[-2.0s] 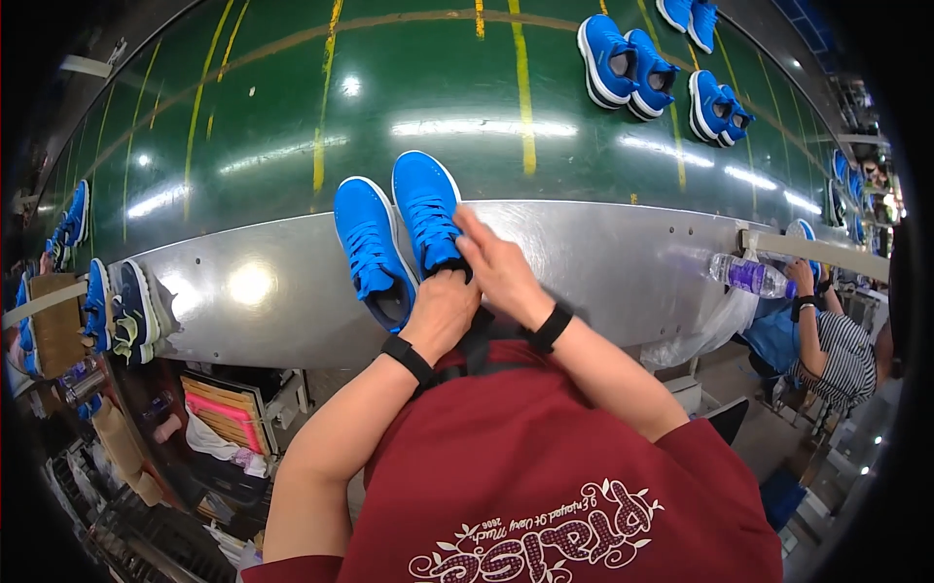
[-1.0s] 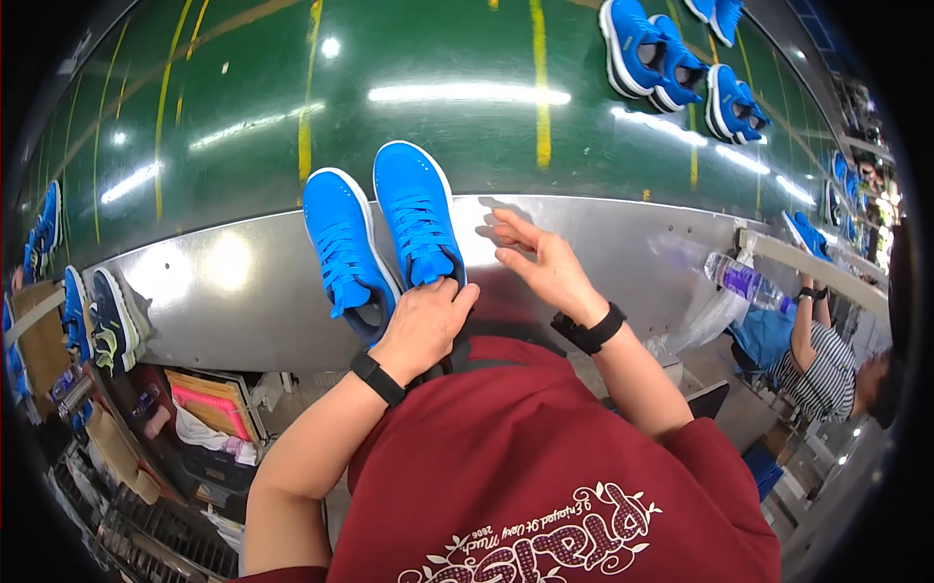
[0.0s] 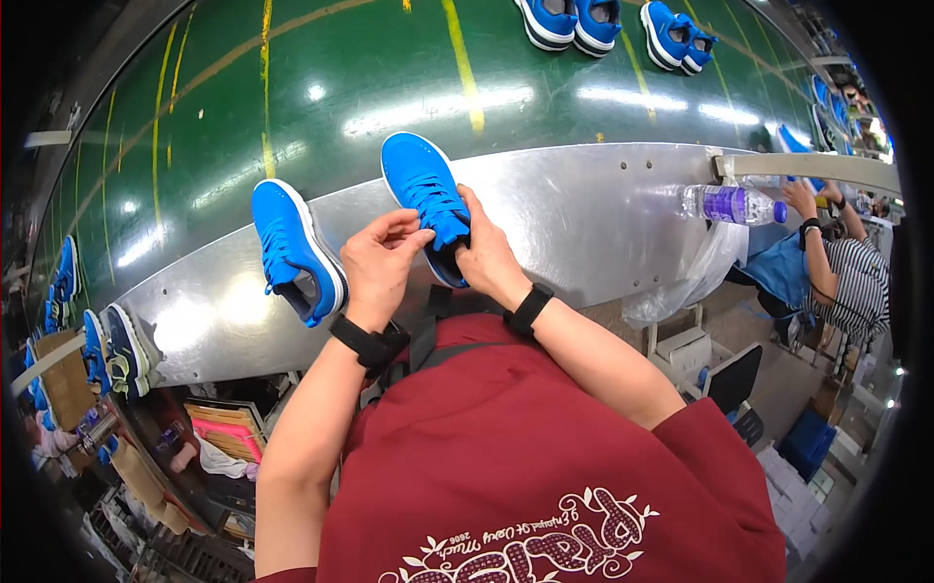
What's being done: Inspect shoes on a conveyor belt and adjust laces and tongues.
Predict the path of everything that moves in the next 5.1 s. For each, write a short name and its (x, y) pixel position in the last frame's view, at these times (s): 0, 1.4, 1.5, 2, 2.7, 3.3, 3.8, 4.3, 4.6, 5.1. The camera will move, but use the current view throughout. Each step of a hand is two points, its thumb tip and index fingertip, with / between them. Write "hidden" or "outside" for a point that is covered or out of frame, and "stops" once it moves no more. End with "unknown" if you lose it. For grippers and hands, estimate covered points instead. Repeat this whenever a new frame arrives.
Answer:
bright blue sneaker with white sole: (429, 204) (430, 210) (431, 207) (430, 213) (434, 218) (436, 220) (425, 224) (424, 227) (423, 221) (435, 218)
left hand: (423, 232)/(413, 214) (442, 263)/(430, 200) (440, 266)/(442, 209) (447, 258)/(398, 197) (435, 271)/(400, 207) (417, 240)/(407, 216) (403, 238)/(407, 218) (396, 269)/(422, 232) (399, 259)/(426, 213) (343, 307)/(341, 268)
right hand: (459, 242)/(465, 188) (450, 245)/(460, 183) (447, 245)/(464, 183) (457, 232)/(456, 203) (482, 242)/(479, 183) (450, 272)/(466, 199) (448, 271)/(459, 201) (459, 269)/(456, 201) (458, 264)/(456, 197) (469, 250)/(469, 188)

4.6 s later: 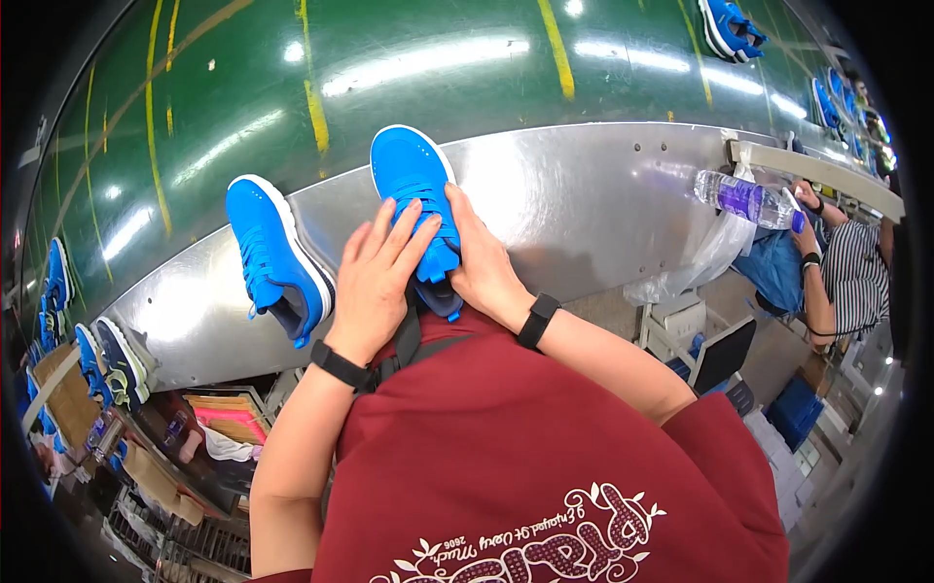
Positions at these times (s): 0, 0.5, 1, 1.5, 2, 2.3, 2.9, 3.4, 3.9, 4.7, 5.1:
bright blue sneaker with white sole: (417, 213) (430, 205) (439, 206) (425, 208) (425, 208) (425, 208) (425, 208) (425, 208) (425, 208) (433, 217) (473, 180)
bright blue sneaker with white sole: (277, 258) (277, 258) (277, 250) (271, 251) (277, 250) (275, 253) (296, 243) (332, 230) (340, 225) (358, 230) (390, 168)
left hand: (393, 259)/(421, 209) (337, 320)/(331, 285) (297, 280)/(255, 246) (321, 276)/(246, 231) (321, 278)/(250, 232) (315, 278)/(257, 232) (325, 272)/(271, 231) (348, 269)/(339, 235) (340, 275)/(318, 242) (391, 303)/(422, 269) (442, 263)/(423, 233)
right hand: (457, 256)/(453, 184) (468, 239)/(467, 173) (487, 249)/(475, 180) (292, 243)/(281, 217) (294, 241)/(294, 196) (281, 244)/(293, 204) (447, 312)/(444, 299) (381, 318)/(366, 272) (384, 305)/(381, 277) (562, 153)/(581, 136) (539, 157)/(570, 135)

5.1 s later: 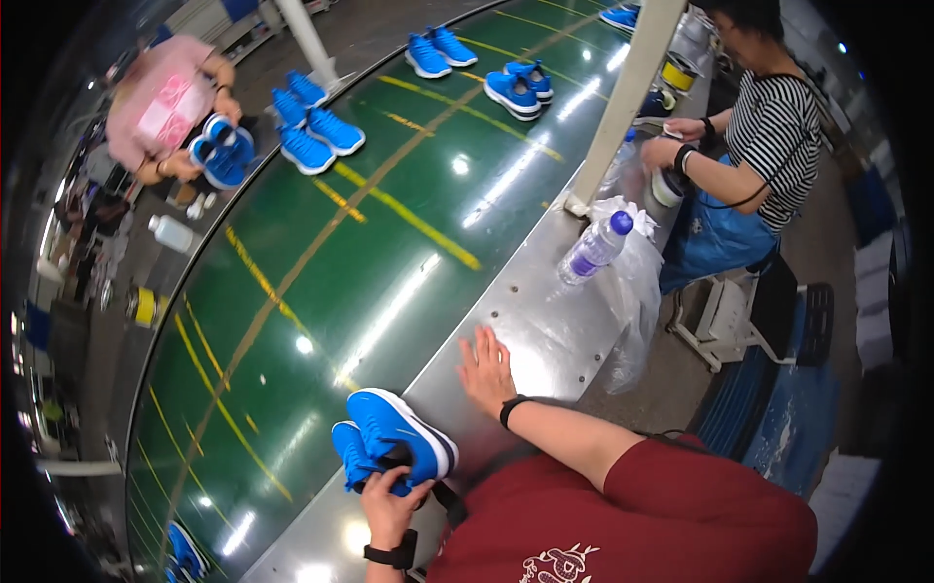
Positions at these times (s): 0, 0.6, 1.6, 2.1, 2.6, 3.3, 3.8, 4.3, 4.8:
bright blue sneaker with white sole: (401, 434) (351, 245) stops
bright blue sneaker with white sole: (355, 455) (310, 273) stops
left hand: (429, 484)/(406, 473) (348, 321)/(324, 281) (421, 531)/(381, 536) (430, 527)/(393, 528) (435, 541)/(401, 532) outside outside outside (235, 576)/(219, 568)
right hand: (461, 368)/(465, 338) (454, 383)/(457, 353) (447, 381)/(449, 350) (440, 481)/(430, 452) (448, 484)/(434, 447) (444, 459)/(431, 435) (457, 465)/(442, 445) (453, 455)/(446, 431) (357, 558)/(350, 542)

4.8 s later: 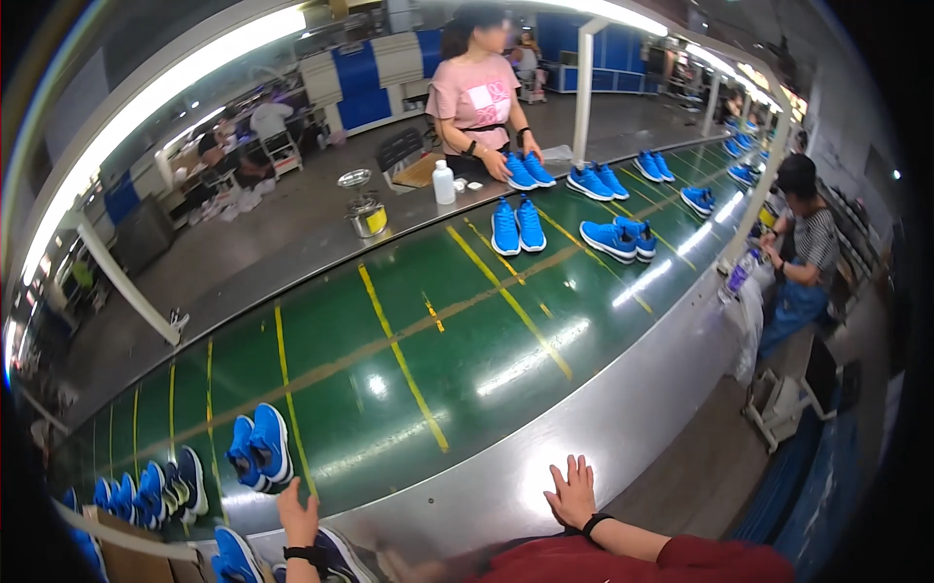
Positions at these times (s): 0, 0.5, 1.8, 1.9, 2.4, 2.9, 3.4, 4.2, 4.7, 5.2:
bright blue sneaker with white sole: (271, 445) (277, 441) (490, 468) (491, 468) (494, 461) (491, 465) (501, 467) (509, 481) stops
bright blue sneaker with white sole: (245, 453) (248, 442) (442, 491) stops
left hand: (313, 502)/(295, 482) (284, 478)/(268, 462) (509, 523)/(492, 504) (516, 519)/(500, 501) (529, 503)/(524, 499) (536, 507)/(525, 506) (549, 521)/(537, 517) (508, 502)/(496, 493) (509, 500)/(490, 488) (511, 509)/(494, 494)
right hand: (546, 491)/(552, 466) (540, 492)/(553, 465) (541, 480)/(537, 457) (536, 476)/(530, 455) (514, 479)/(502, 458) (514, 459)/(497, 447) (539, 500)/(518, 465) (539, 502)/(530, 462) (535, 505)/(528, 468) (538, 506)/(526, 470)

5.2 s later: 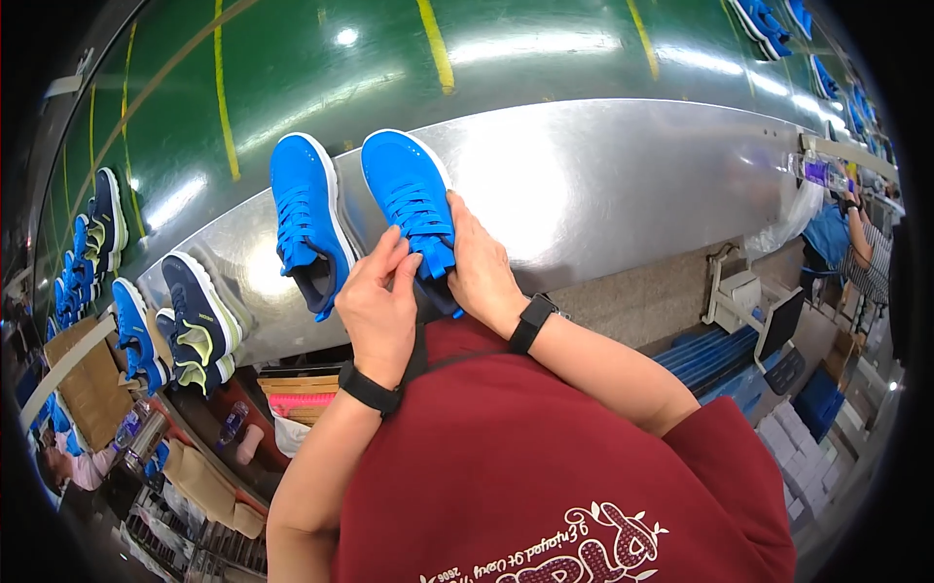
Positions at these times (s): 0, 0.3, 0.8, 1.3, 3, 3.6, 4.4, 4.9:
left hand: (407, 260)/(388, 227) (405, 262)/(394, 228) (354, 250)/(354, 219) (403, 235)/(395, 215) (447, 258)/(375, 184) (441, 256)/(377, 185) (414, 255)/(383, 185) (403, 205)/(398, 185)
right hand: (455, 258)/(456, 195) (452, 258)/(447, 195) (459, 258)/(451, 198) (453, 249)/(470, 182) (435, 215)/(428, 183) (451, 199)/(433, 175) (467, 266)/(467, 184) (445, 249)/(462, 173)

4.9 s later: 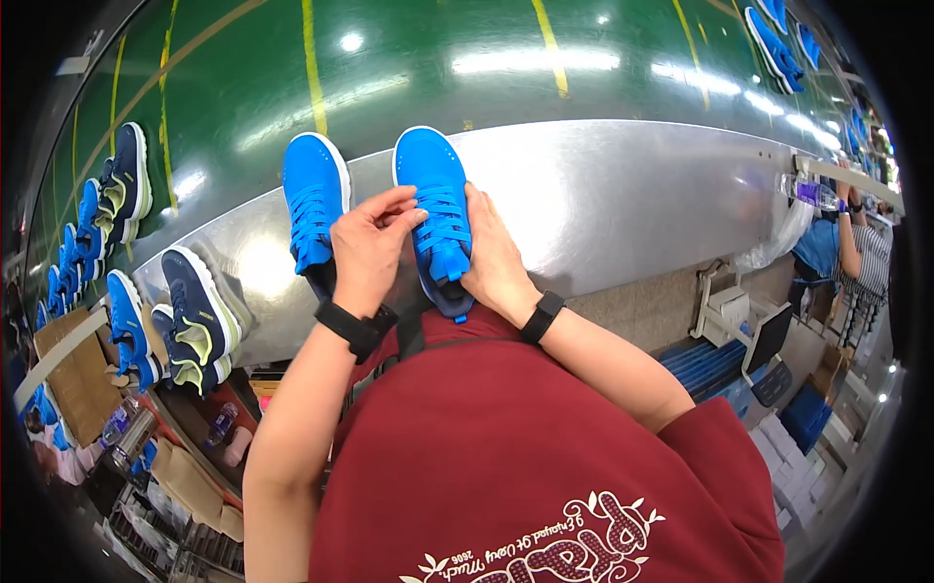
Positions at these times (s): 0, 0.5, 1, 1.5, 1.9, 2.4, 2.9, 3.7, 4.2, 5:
bright blue sneaker with white sole: (317, 216) (317, 216) (317, 216) (323, 221) (322, 223) (322, 232) (333, 228) stops
left hand: (416, 213)/(411, 192) (388, 193)/(393, 169) (381, 226)/(380, 183) (318, 276)/(263, 238) (323, 265)/(293, 221) (351, 260)/(288, 199) (362, 255)/(303, 197) (328, 272)/(318, 240) (326, 259)/(328, 238) (315, 279)/(299, 234)
right hand: (453, 258)/(473, 184) (451, 260)/(467, 187) (451, 253)/(464, 183) (463, 244)/(475, 178) (485, 257)/(473, 192) (353, 245)/(344, 205) (362, 242)/(352, 215) (379, 277)/(385, 203) (389, 270)/(382, 201) (376, 267)/(382, 206)

